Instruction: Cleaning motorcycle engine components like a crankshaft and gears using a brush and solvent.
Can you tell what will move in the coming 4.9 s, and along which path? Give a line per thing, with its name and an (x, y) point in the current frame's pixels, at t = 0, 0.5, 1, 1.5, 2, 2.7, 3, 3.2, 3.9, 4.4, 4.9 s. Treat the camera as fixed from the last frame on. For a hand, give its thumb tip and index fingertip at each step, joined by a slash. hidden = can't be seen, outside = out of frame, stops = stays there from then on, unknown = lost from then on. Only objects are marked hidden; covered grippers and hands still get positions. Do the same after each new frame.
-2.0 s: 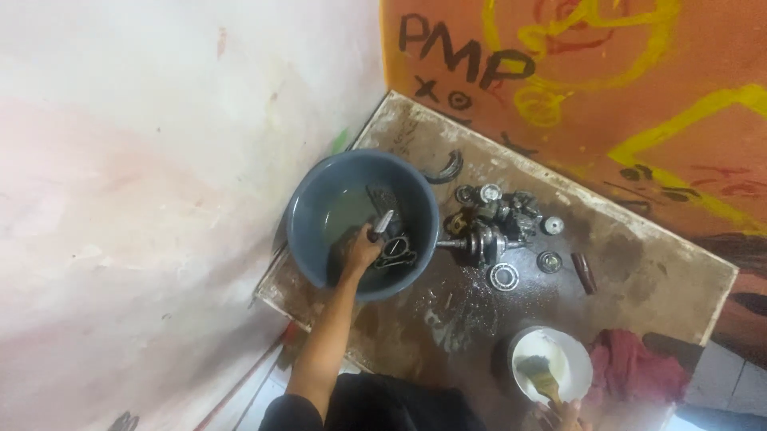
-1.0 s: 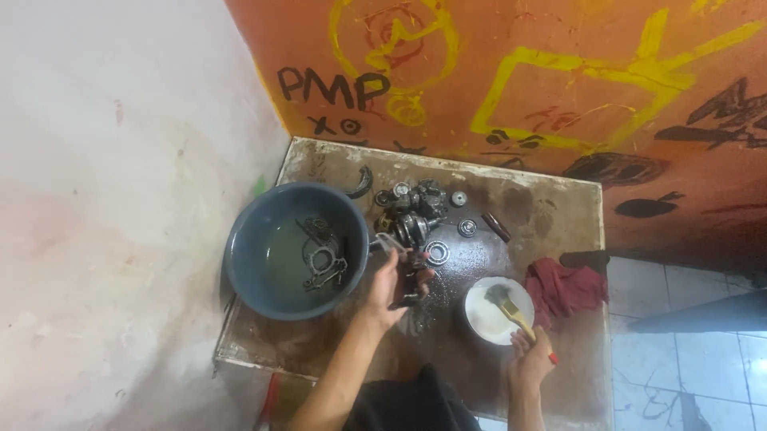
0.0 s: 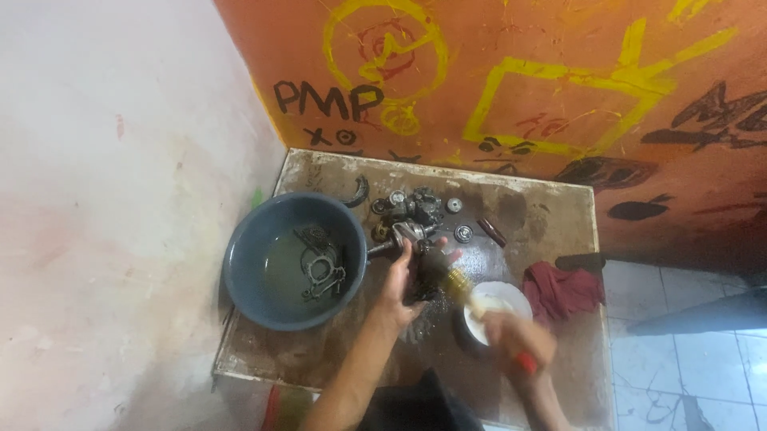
paintbrush with red-tipped wooden handle: (473, 304) (484, 301) (470, 305) (463, 312) (454, 325) (466, 317) (458, 330) (482, 302) (459, 331) (460, 328) (481, 334)
silver metal lever with black bracket: (419, 261) (419, 257) (413, 257) (414, 258) (416, 256) (416, 258) (419, 254) (419, 257) (427, 256) (428, 262) (431, 273)
left hand: (405, 240)/(446, 241) (402, 233)/(437, 234) (402, 242)/(444, 243) (404, 246)/(448, 250) (403, 248)/(443, 249) (402, 238)/(444, 239) (403, 235)/(443, 238) (405, 234)/(445, 237) (410, 241)/(429, 238) (437, 258)/(431, 237) (448, 274)/(446, 256)
right hand: (493, 309)/(493, 313) (502, 311)/(496, 314) (488, 315)/(484, 317) (488, 316)/(482, 319) (504, 308)/(500, 314) (506, 307)/(499, 310) (482, 336)/(481, 341) (503, 312)/(495, 318) (477, 347)/(482, 353) (496, 333)/(494, 331) (507, 333)/(506, 337)

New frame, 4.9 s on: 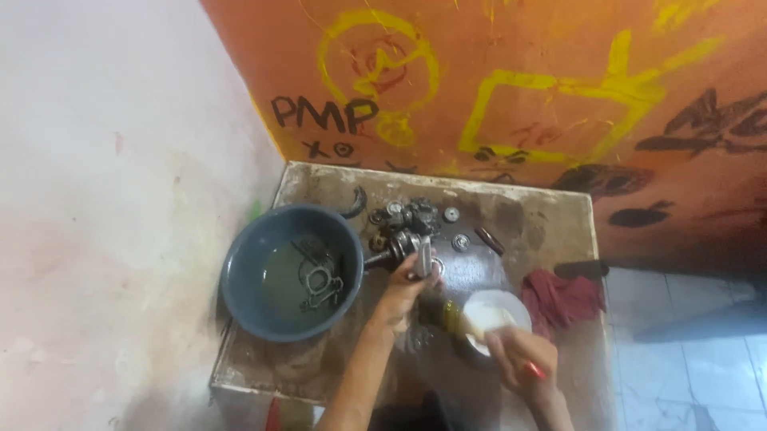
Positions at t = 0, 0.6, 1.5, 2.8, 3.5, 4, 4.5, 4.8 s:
paintbrush with red-tipped wooden handle: (472, 330) (483, 304) (489, 301) (470, 317) (480, 332) (471, 321) (483, 301) (479, 315)
silver metal lever with black bracket: (423, 273) (426, 272) (427, 275) (405, 263) (422, 310) (419, 283) (423, 294) (424, 291)
left hand: (439, 273)/(437, 255) (418, 268)/(422, 264) (423, 281)/(421, 270) (421, 271)/(413, 252) (435, 290)/(434, 274) (430, 288)/(422, 275) (433, 296)/(410, 274) (430, 294)/(406, 268)
right hand: (497, 329)/(497, 333) (490, 315)/(486, 319) (490, 318)/(482, 320) (487, 321)/(480, 330) (501, 337)/(512, 351) (479, 336)/(483, 341) (487, 329)/(490, 336) (500, 311)/(500, 318)

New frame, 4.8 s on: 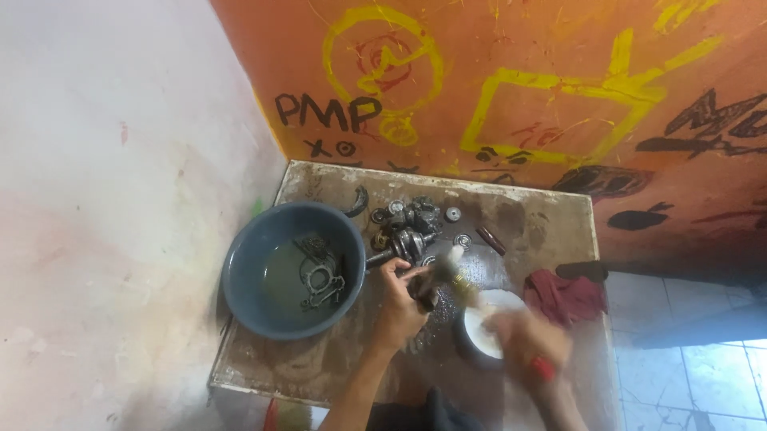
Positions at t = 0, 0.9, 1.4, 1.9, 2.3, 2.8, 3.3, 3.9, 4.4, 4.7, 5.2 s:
paintbrush with red-tipped wooden handle: (482, 309) (476, 322) (463, 328) (464, 326) (465, 331) (465, 322) (479, 313) (469, 332) (468, 345) (457, 337) (464, 325)
silver metal lever with black bracket: (427, 289) (429, 292) (422, 291) (418, 314) (424, 288) (422, 288) (417, 290) (416, 293) (418, 290) (425, 297) (423, 288)
left hand: (433, 292)/(409, 265) (441, 300)/(408, 268) (427, 299)/(405, 264) (410, 284)/(430, 261) (404, 257)/(436, 259) (405, 254)/(441, 246) (406, 254)/(448, 257) (412, 259)/(443, 253) (405, 257)/(440, 267) (403, 270)/(432, 281) (424, 291)/(420, 275)
right hand: (503, 306)/(503, 312) (505, 325)/(499, 331) (495, 335)/(497, 335) (491, 335)/(491, 344) (487, 340)/(491, 346) (482, 341)/(490, 346) (491, 331)/(495, 337) (492, 345)/(495, 347) (488, 352)/(493, 352) (489, 352)/(502, 356) (484, 341)/(488, 345)

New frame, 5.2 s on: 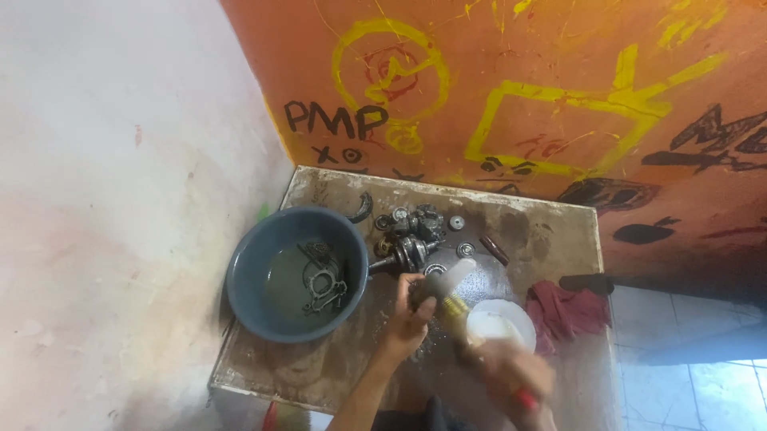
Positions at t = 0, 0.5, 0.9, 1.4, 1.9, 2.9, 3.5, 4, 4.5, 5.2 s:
paintbrush with red-tipped wooden handle: (465, 333) (493, 315) (468, 333) (467, 336) (475, 337) (471, 333) (436, 353) (452, 333) (467, 313) (462, 325)
silver metal lever with black bracket: (425, 296) (423, 299) (418, 301) (420, 295) (418, 304) (414, 299) (414, 291) (413, 291) (409, 285) (400, 282)
left hand: (426, 298)/(423, 283) (432, 317)/(421, 283) (428, 314)/(425, 278) (421, 294)/(423, 282) (399, 268)/(445, 267) (403, 262)/(450, 273) (402, 263)/(437, 268) (391, 262)/(434, 260) (385, 261)/(428, 268) (403, 268)/(404, 260)
right hand: (484, 349)/(489, 354) (500, 338)/(497, 344) (496, 342)/(494, 345) (497, 344)/(495, 350) (494, 353)/(496, 354) (484, 355)/(504, 363) (461, 369)/(476, 371) (461, 349)/(467, 353) (473, 333)/(478, 335) (487, 335)/(485, 343)

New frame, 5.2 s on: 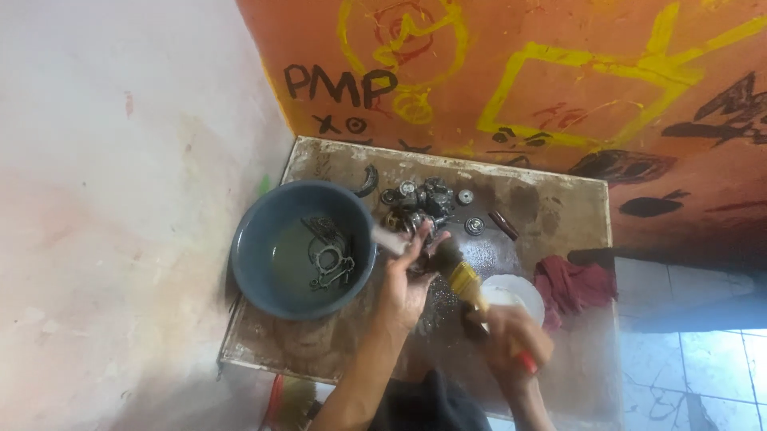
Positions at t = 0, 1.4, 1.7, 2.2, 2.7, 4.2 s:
paintbrush with red-tipped wooden handle: (478, 300) (442, 329) (454, 329) (492, 298) (498, 298) (467, 320)
silver metal lever with black bracket: (413, 257) (432, 262) (434, 261) (410, 263) (414, 262) (422, 283)
left hand: (417, 242)/(417, 234) (398, 253)/(407, 235) (391, 243)/(416, 234) (378, 240)/(401, 247) (379, 236)/(405, 243) (393, 267)/(434, 277)
right hand: (504, 311)/(502, 319) (515, 317)/(508, 322) (482, 342)/(483, 341) (518, 313)/(504, 315) (533, 304)/(525, 311) (516, 312)/(514, 315)

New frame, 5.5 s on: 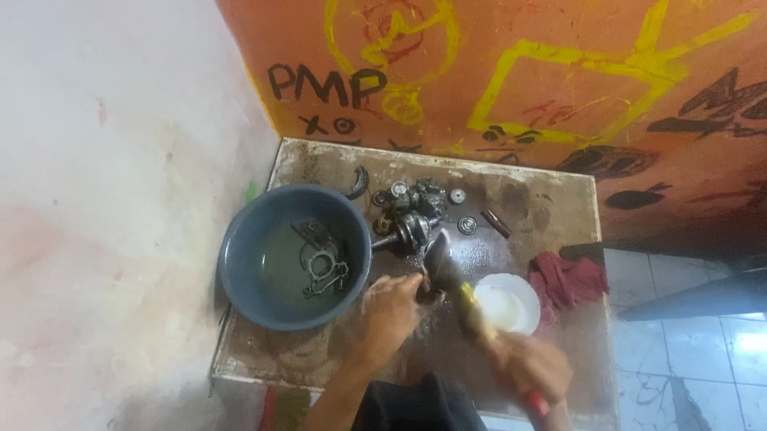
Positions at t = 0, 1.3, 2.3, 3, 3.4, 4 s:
paintbrush with red-tipped wooden handle: (478, 323) (462, 357) (459, 312) (459, 323) (466, 304) (461, 310)
silver metal lever with black bracket: (428, 281) (401, 304) (407, 287) (409, 296) stops
left hand: (431, 306)/(420, 291) (401, 283)/(429, 272) (392, 251)/(430, 238) (402, 256)/(432, 246) (405, 255)/(437, 247) (402, 261)/(433, 254)
right hand: (498, 342)/(504, 346) (486, 349)/(496, 355) (475, 339)/(485, 348) (475, 328)/(482, 332) (486, 322)/(488, 327) (473, 339)/(479, 335)

